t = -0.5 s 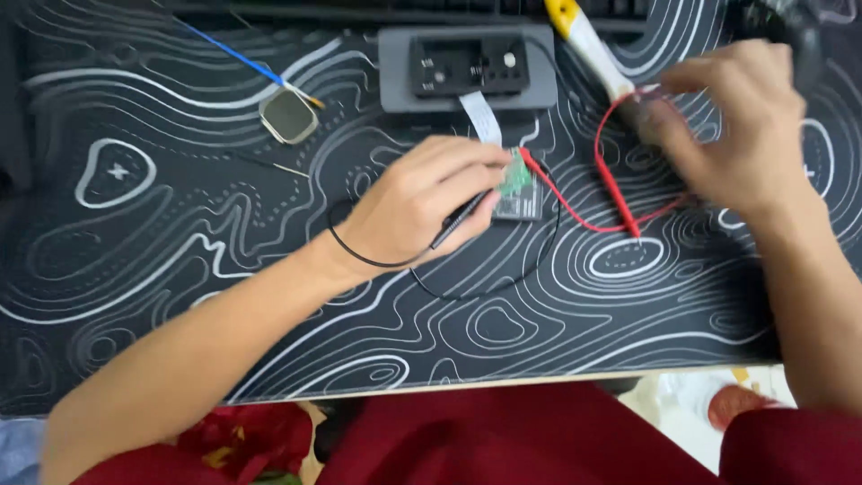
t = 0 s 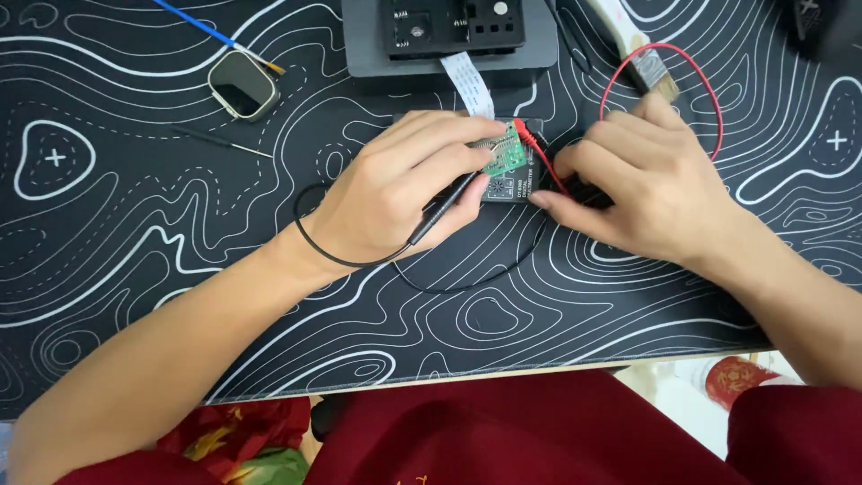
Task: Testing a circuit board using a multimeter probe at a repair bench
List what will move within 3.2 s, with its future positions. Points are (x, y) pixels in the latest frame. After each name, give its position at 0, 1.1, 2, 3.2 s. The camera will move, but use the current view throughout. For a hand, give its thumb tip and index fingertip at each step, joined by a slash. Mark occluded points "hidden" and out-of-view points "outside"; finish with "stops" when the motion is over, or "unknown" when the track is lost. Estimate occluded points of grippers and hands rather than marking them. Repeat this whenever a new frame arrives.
red multimeter probe: (626, 173) (626, 173) (588, 179) (587, 157)
left hand: (486, 171)/(486, 161) (480, 185)/(481, 175) (476, 182)/(475, 183) (482, 178)/(481, 182)
right hand: (535, 194)/(572, 171) (708, 484)/(749, 470) (545, 185)/(547, 164) (547, 160)/(554, 142)

